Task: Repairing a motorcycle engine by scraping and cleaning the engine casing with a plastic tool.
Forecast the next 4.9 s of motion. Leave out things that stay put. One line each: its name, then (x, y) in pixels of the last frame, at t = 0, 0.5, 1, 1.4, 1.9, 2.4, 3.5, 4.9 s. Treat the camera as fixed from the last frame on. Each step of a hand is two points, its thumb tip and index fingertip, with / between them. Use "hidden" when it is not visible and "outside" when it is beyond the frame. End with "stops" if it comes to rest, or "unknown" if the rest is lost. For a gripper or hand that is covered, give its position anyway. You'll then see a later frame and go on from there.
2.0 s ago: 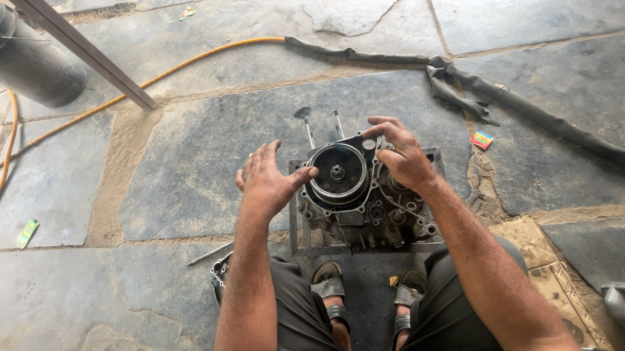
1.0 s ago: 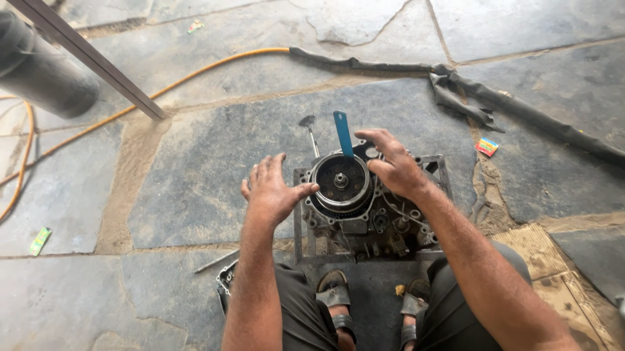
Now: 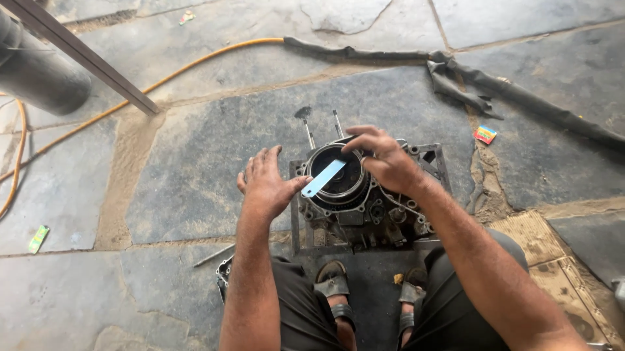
blue flat scraper blade: (323, 178) (324, 177) (326, 169) (326, 169) (325, 169) (326, 168) (339, 124) (279, 144)
left hand: (311, 181)/(276, 149) (322, 189)/(280, 148) (319, 179)/(280, 146) (318, 183)/(278, 148) (316, 186)/(278, 151) (314, 178)/(280, 148) (312, 187)/(273, 153) (292, 140)/(289, 129)
right hand: (370, 163)/(347, 155) (381, 154)/(364, 134) (380, 155)/(365, 135) (381, 155)/(367, 133) (383, 155)/(369, 132) (382, 155)/(368, 132) (383, 155)/(371, 132) (371, 167)/(361, 141)

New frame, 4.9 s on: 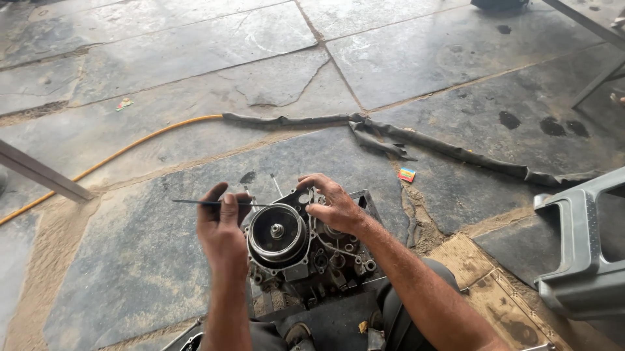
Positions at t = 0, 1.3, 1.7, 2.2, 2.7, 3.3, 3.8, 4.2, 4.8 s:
blue flat scraper blade: (221, 203) (307, 184) (276, 190) (269, 188) (272, 227) (290, 236) (270, 238) (270, 237) (285, 187)
left hand: (233, 198)/(230, 188) (264, 207)/(257, 201) (271, 208)/(265, 198) (261, 210)/(250, 191) (225, 183)/(230, 183) (241, 200)/(225, 189) (242, 199)/(225, 189) stops
right hand: (312, 211)/(299, 189) (314, 168)/(314, 172) (274, 180)/(278, 182) (283, 168)/(274, 162) (286, 188)/(272, 204) (301, 239)/(276, 217) (278, 248)/(263, 231) (274, 252)/(256, 217) (313, 192)/(296, 152)

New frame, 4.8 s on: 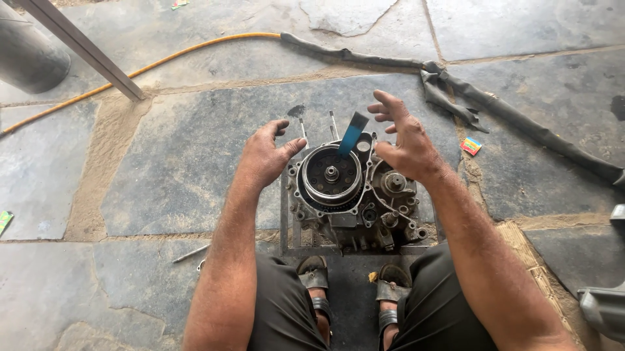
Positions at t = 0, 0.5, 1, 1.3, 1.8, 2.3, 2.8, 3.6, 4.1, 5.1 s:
blue flat scraper blade: (353, 134) (322, 144) (334, 138) (317, 171) (345, 128) (320, 175) (341, 133) (342, 134) (321, 176) (306, 181)
left hand: (306, 141)/(285, 124) (323, 160)/(311, 131) (302, 129)/(301, 109) (269, 111)/(280, 96) (260, 109)/(272, 97) (257, 112)/(270, 98) (253, 112)/(266, 96) (251, 113)/(264, 96) (250, 112)/(262, 95) (312, 159)/(301, 162)
right hand: (381, 146)/(375, 96) (331, 151)/(325, 136) (347, 146)/(338, 130) (337, 157)/(322, 155) (394, 111)/(373, 100) (358, 150)/(327, 138) (391, 122)/(355, 108) (380, 139)/(342, 117) (358, 168)/(321, 160) (323, 190)/(321, 159)

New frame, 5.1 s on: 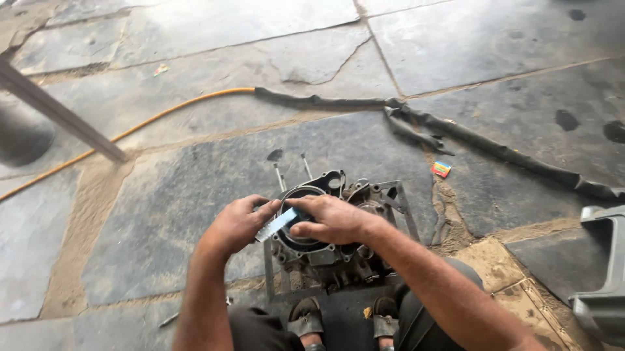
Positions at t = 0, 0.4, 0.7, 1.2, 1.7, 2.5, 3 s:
blue flat scraper blade: (276, 224) (304, 208) (313, 201) (317, 183) (306, 195) (288, 214) (286, 177)
left hand: (279, 203)/(272, 207) (302, 206)/(303, 202) (309, 193)/(307, 189) (275, 178)/(273, 170) (255, 173)/(271, 166) (234, 165)/(253, 151) (245, 157)/(258, 151)
right hand: (292, 232)/(289, 201) (295, 216)/(294, 212) (301, 209)/(296, 188) (314, 192)/(316, 154) (308, 222)/(289, 187) (316, 213)/(282, 200) (335, 170)/(303, 158)

